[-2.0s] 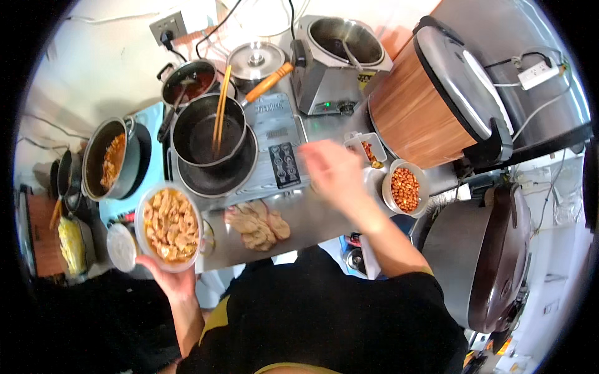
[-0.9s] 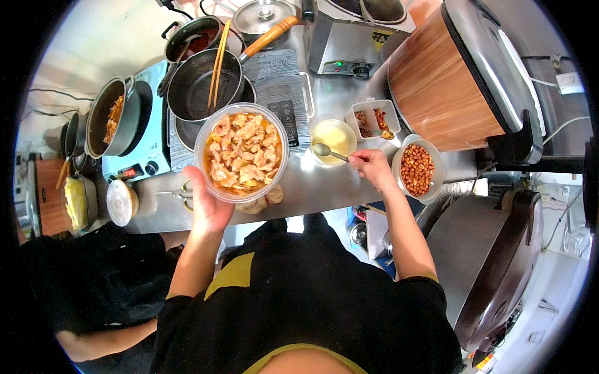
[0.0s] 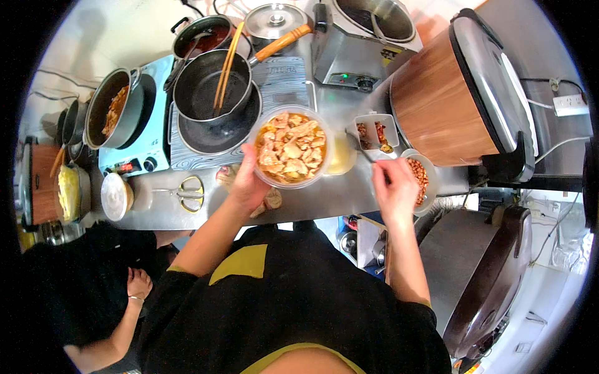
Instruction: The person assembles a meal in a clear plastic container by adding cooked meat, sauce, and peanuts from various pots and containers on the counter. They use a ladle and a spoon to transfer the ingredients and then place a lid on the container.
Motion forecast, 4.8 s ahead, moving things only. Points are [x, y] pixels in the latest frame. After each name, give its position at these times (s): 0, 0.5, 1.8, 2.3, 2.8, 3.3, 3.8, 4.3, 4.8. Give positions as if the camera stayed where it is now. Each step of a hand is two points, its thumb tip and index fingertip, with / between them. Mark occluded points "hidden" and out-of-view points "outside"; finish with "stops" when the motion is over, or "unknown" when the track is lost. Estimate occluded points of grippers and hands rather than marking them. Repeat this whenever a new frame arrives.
clear plastic container of meat in sauce: [291, 147] [283, 146] [310, 144] [325, 142] [313, 135] [310, 135] [316, 138] [315, 138] [330, 140]
small dull metal spoon: [360, 148] [349, 159] stops
shiny spoon with gold-tipped handle: [385, 143] [382, 142] [388, 144] [365, 140] [389, 135] [389, 140] [383, 144] [396, 141] [360, 140]
left hand: [241, 143]/[277, 135] [232, 145]/[266, 136] [264, 134]/[294, 131] [286, 127]/[314, 128] [272, 123]/[300, 124] [269, 122]/[298, 123] [276, 124]/[304, 126] [274, 124]/[302, 126] [292, 123]/[317, 128]
right hand: [374, 170]/[376, 166] [381, 150]/[388, 149] [409, 152]/[407, 161] [397, 159]/[395, 163] [400, 146]/[401, 146] [408, 149]/[406, 156] [389, 148]/[392, 151] [414, 151]/[412, 158] [385, 162]/[386, 158]

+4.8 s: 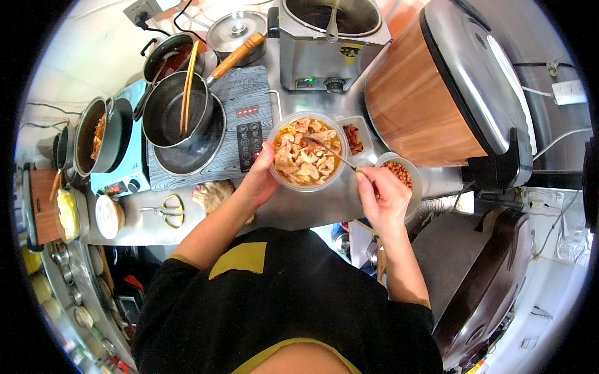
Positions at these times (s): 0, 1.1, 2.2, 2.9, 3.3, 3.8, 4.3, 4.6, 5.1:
clear plastic container of meat in sauce: [307, 151] [288, 150] [308, 148] [310, 146] [289, 146] [273, 141] [262, 114] [278, 87] [284, 67]
shiny spoon with gold-tipped handle: [334, 153] [364, 146] [347, 152] [340, 151] [369, 145] [360, 153] stops
long metal ladle: [332, 23] [332, 23] [332, 23] [332, 23] [332, 23] [332, 23] [367, 20] [391, 4] [368, 33]
left hand: [264, 139]/[294, 139] [243, 143]/[273, 139] [265, 139]/[292, 136] [265, 135]/[293, 131] [244, 141]/[274, 135] [221, 141]/[259, 129] [208, 121]/[248, 103] [219, 92]/[265, 78] [226, 66]/[270, 55]
right hand: [364, 174]/[365, 170] [394, 157]/[391, 165] [379, 162]/[377, 170] [375, 164]/[372, 171] [392, 162]/[389, 167] [345, 58]/[348, 30] [401, 12]/[392, 16] [455, 12]/[439, 11] [480, 42]/[453, 42]

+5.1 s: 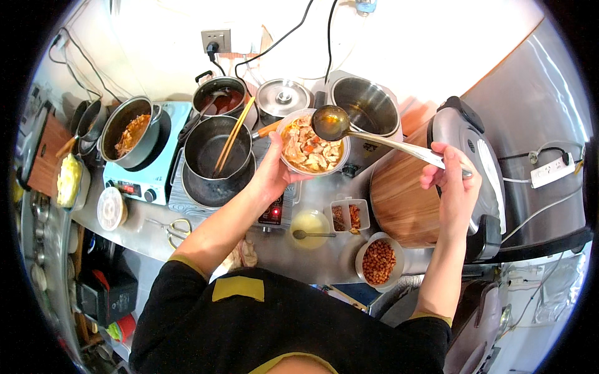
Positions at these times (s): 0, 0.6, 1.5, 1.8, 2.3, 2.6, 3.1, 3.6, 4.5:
clear plastic container of meat in sauce: [312, 145] [314, 145] [222, 185] [128, 223] [94, 237] [94, 226] [91, 223] [85, 219] [120, 212]
long metal ladle: [379, 139] [383, 141] [381, 118] hidden hidden hidden hidden hidden hidden
clear round plastic lid: [110, 209] [110, 209] [110, 209] [110, 209] [116, 209] [116, 209] [113, 210] [113, 216] [100, 200]
left hand: [272, 131]/[302, 131] [274, 131]/[304, 135] [166, 197]/[210, 174] [95, 241]/[119, 220] [72, 246]/[87, 236] [73, 235]/[87, 227] [69, 233]/[84, 224] [65, 228]/[78, 221] [100, 200]/[111, 198]
right hand: [452, 148]/[435, 148] [453, 147]/[436, 148] [383, 119]/[382, 112] [269, 137]/[271, 124] [138, 198]/[145, 199] [142, 196]/[148, 195] [135, 195]/[139, 193] [134, 197]/[137, 194] [122, 199]/[124, 188]

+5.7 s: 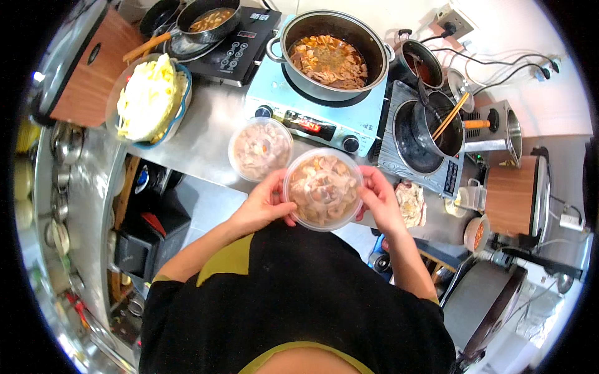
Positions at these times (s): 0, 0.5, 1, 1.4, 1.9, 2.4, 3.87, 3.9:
clear plastic container of meat in sauce: [323, 190] [320, 180] [320, 180] [321, 183] [267, 186] [172, 258] outside outside
clear round plastic lid: [323, 188] [331, 194] [323, 193] [318, 191] [230, 216] hidden outside outside
lidded plastic container of meat: [261, 149] [261, 149] [261, 149] [265, 149] [229, 167] [168, 252] outside outside
left hand: [294, 204]/[295, 172] [320, 200]/[308, 171] [321, 199]/[308, 168] [247, 147]/[251, 141] [218, 168]/[231, 155] [161, 267]/[161, 248] outside outside
right hand: [357, 187]/[353, 172] [339, 185]/[343, 161] [326, 175]/[329, 152] [343, 183]/[336, 181] [302, 179]/[295, 177] [168, 242]/[164, 230] [151, 345]/[154, 341] [149, 342]/[152, 339]

